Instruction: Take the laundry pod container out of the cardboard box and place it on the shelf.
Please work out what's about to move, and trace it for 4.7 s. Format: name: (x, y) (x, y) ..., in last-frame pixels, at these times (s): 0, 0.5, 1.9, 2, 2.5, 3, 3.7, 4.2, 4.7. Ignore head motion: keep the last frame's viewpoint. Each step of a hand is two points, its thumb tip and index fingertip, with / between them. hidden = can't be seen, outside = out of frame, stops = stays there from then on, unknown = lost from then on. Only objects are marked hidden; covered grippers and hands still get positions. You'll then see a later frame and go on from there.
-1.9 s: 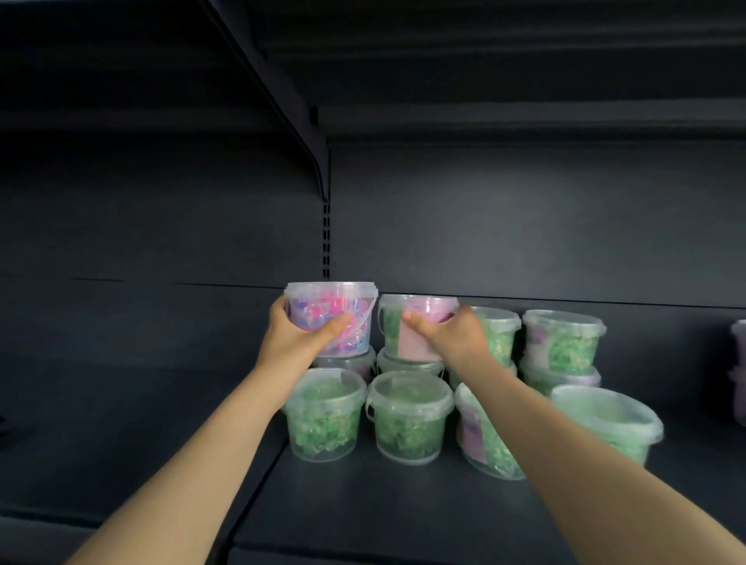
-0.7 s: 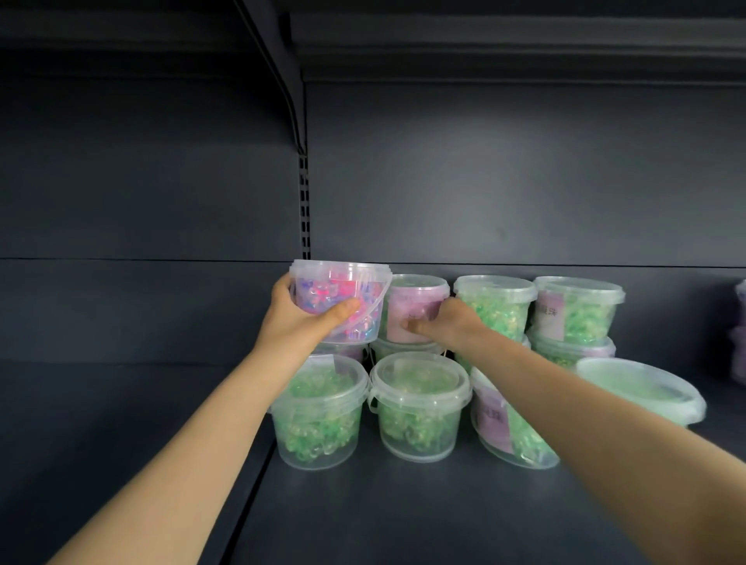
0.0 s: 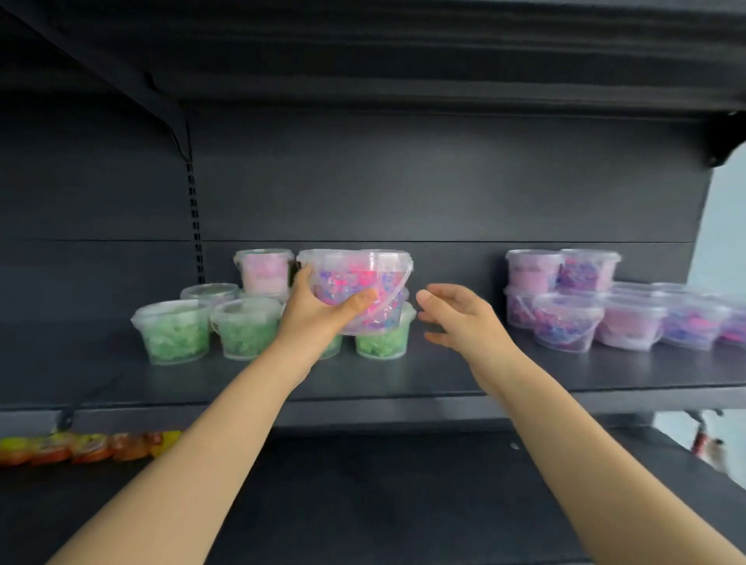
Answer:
tub of pink and blue laundry pods: (357, 290) (607, 292) (644, 267) (641, 267) stops
left hand: (377, 284)/(329, 261) (635, 291)/(579, 263) (640, 267)/(612, 251) (637, 270)/(609, 253) (636, 269)/(614, 252) (637, 258)/(619, 251) outside/(722, 277) outside unknown
right hand: (417, 291)/(421, 286) (659, 292)/(642, 296) (655, 267)/(661, 277) (653, 269)/(655, 275) (653, 274)/(661, 272) (668, 276)/(678, 267) outside outside unknown

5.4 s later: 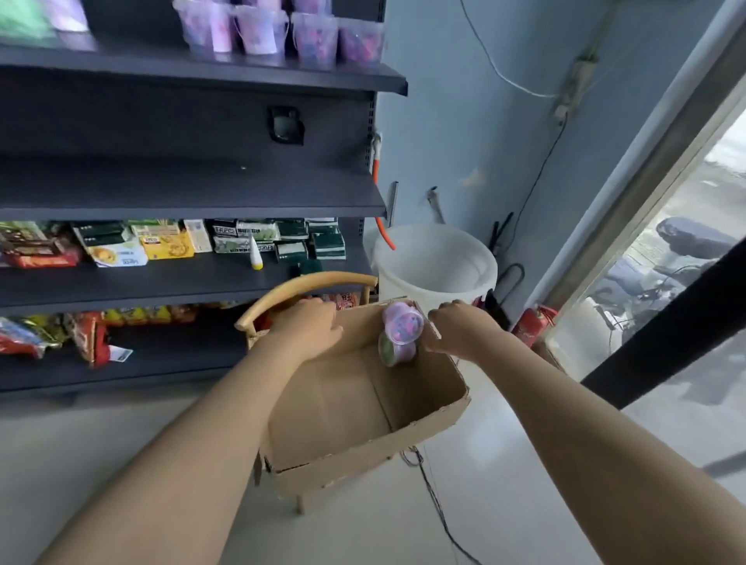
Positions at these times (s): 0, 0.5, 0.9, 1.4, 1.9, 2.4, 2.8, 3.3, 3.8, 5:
tub of pink and blue laundry pods: (402, 323) (402, 323) (402, 323) (400, 322) (413, 319) (449, 318) (439, 314) (409, 299) (344, 220) (124, 16)
tub of green laundry pods: (396, 350) (396, 350) (396, 350) (396, 350) (396, 350) (398, 342) (389, 349) (357, 316) (268, 246) outside
left hand: (340, 320)/(330, 324) (367, 336)/(360, 343) (374, 344)/(374, 350) (392, 363)/(385, 367) (404, 350)/(396, 365) (403, 332)/(393, 359) (390, 342)/(378, 361) (357, 317)/(346, 315) (256, 241)/(239, 234) outside
right hand: (425, 336)/(431, 320) (429, 326)/(430, 323) (416, 310)/(419, 312) (406, 320)/(404, 309) (418, 304)/(420, 305) (455, 302)/(460, 311) (446, 296)/(451, 306) (417, 272)/(409, 282) (364, 193)/(346, 208) outside

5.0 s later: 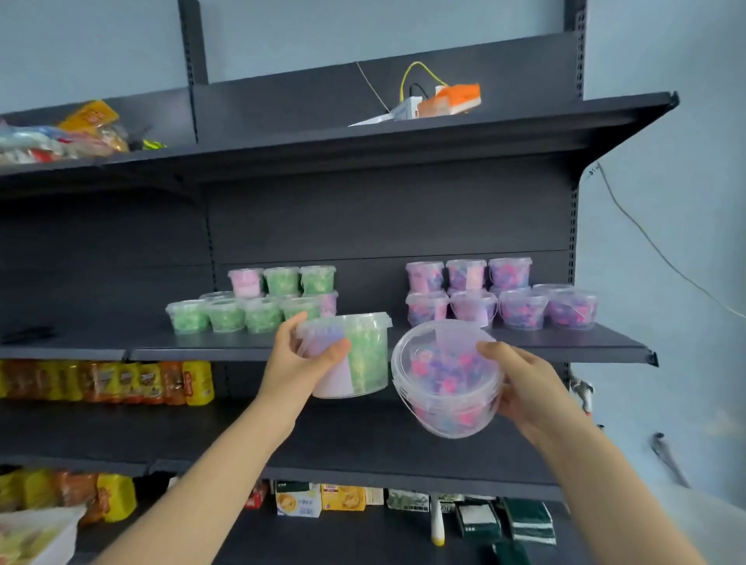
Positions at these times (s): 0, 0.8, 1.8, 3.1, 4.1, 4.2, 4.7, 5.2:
tub of pink and blue laundry pods: (449, 377) (476, 291) (554, 260) (540, 266) (373, 269) (373, 269) hidden hidden
tub of green laundry pods: (345, 355) (422, 273) (494, 232) (486, 238) (268, 301) (241, 301) (180, 280) (191, 269)
left hand: (349, 338)/(308, 308) (430, 263)/(415, 246) (501, 223)/(482, 212) (492, 231)/(473, 218) (279, 292)/(263, 268) (249, 292)/(232, 268) (183, 273)/(166, 256) (194, 262)/(181, 247)
right hand: (473, 349)/(469, 354) (507, 277)/(505, 279) (576, 246)/(578, 255) (550, 261)/(566, 273) (301, 305)/(302, 307) (267, 304)/(271, 306) (195, 273)/(206, 279) (199, 259)/(205, 268)

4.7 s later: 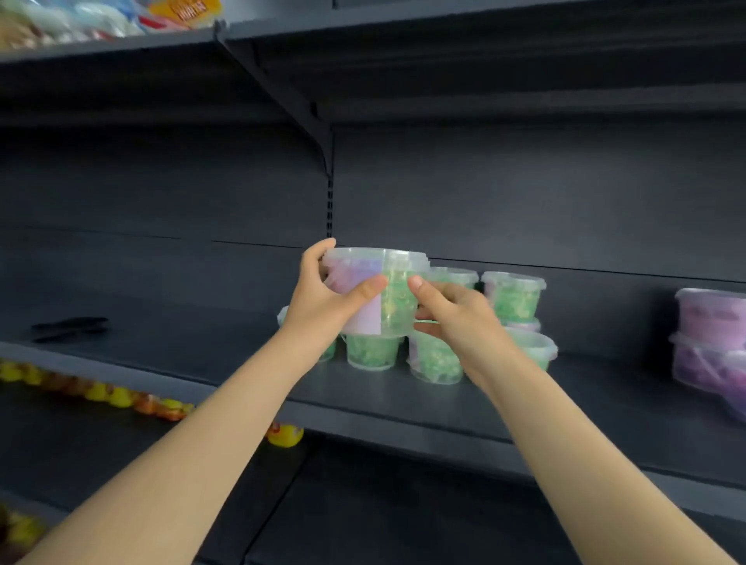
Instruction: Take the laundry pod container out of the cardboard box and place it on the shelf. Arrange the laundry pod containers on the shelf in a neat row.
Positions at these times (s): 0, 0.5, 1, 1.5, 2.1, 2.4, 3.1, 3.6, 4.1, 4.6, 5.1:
tub of green laundry pods: (375, 291) (339, 263) (335, 271) (345, 284) (339, 280) stops
tub of green laundry pods: (530, 351) (530, 351) (530, 351) (530, 351) (530, 351) (530, 351) (530, 351) (517, 365) (525, 369) (521, 366) (519, 365)
left hand: (380, 275)/(337, 235) (340, 247)/(315, 220) (327, 264)/(314, 240) (335, 279)/(325, 257) (324, 267)/(321, 257) (351, 277)/(348, 272) (464, 330)/(451, 318) (463, 345)/(452, 332) (462, 348)/(468, 338) (472, 344)/(463, 334) (462, 347)/(461, 335)
right hand: (407, 278)/(408, 291) (350, 244)/(352, 259) (330, 257)/(347, 267) (340, 279)/(351, 276) (346, 285)/(366, 286) (388, 302)/(402, 293) (509, 342)/(512, 328) (504, 354)/(505, 336) (497, 343)/(509, 334) (524, 361)/(511, 344) (514, 363)/(508, 342)

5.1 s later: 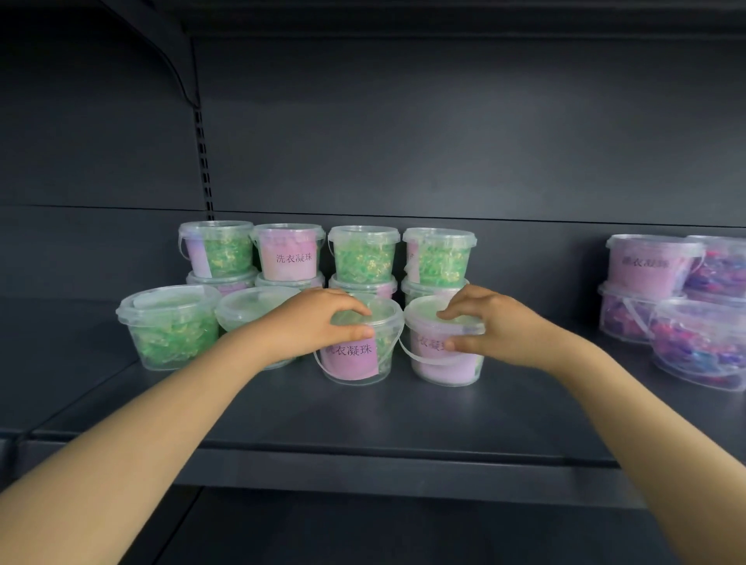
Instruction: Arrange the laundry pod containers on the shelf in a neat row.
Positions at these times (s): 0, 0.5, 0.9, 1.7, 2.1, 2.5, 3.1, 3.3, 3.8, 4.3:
left hand: (374, 330)/(375, 313) (360, 337)/(368, 316) (372, 330)/(373, 309) (374, 330)/(373, 309) (373, 325)/(367, 313) (355, 267)/(345, 265) (419, 233)/(417, 223) (431, 239)/(437, 227) (452, 247)/(445, 236) (436, 251)/(446, 235)
right hand: (441, 342)/(433, 315) (439, 339)/(436, 315) (436, 335)/(435, 309) (446, 342)/(439, 312) (453, 337)/(445, 312) (428, 276)/(426, 267) (442, 254)/(447, 223) (446, 279)/(467, 249) (426, 291)/(441, 273) (440, 295)/(440, 280)

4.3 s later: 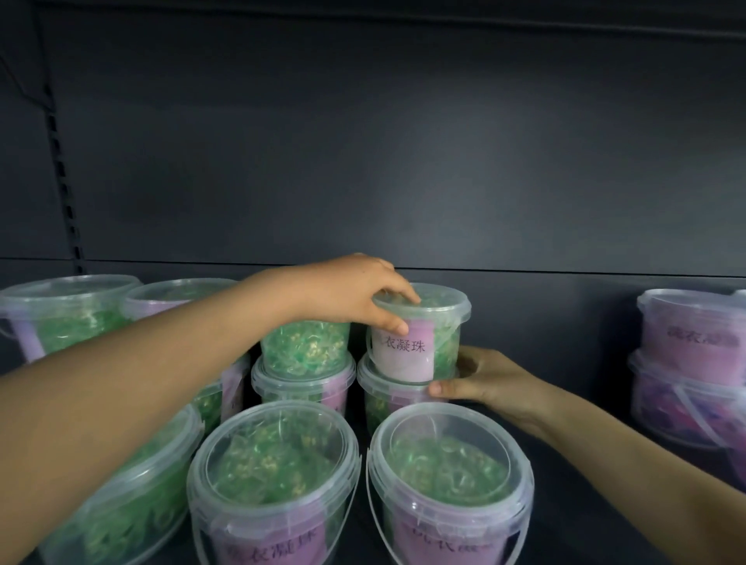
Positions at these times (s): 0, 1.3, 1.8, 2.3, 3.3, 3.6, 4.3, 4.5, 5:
left hand: (410, 329)/(424, 300) (407, 329)/(412, 303) (388, 320)/(385, 291) (194, 427)/(186, 371) (320, 374)/(278, 374) (340, 378)/(272, 328) (304, 394)/(301, 345) (322, 382)/(273, 333) (306, 386)/(288, 361)
right hand: (418, 398)/(417, 362) (424, 395)/(416, 358) (440, 384)/(465, 361) (474, 401)/(471, 335) (288, 333)/(303, 293) (299, 321)/(309, 292) (292, 332)/(306, 296) (270, 330)/(292, 297) (295, 320)/(306, 299)

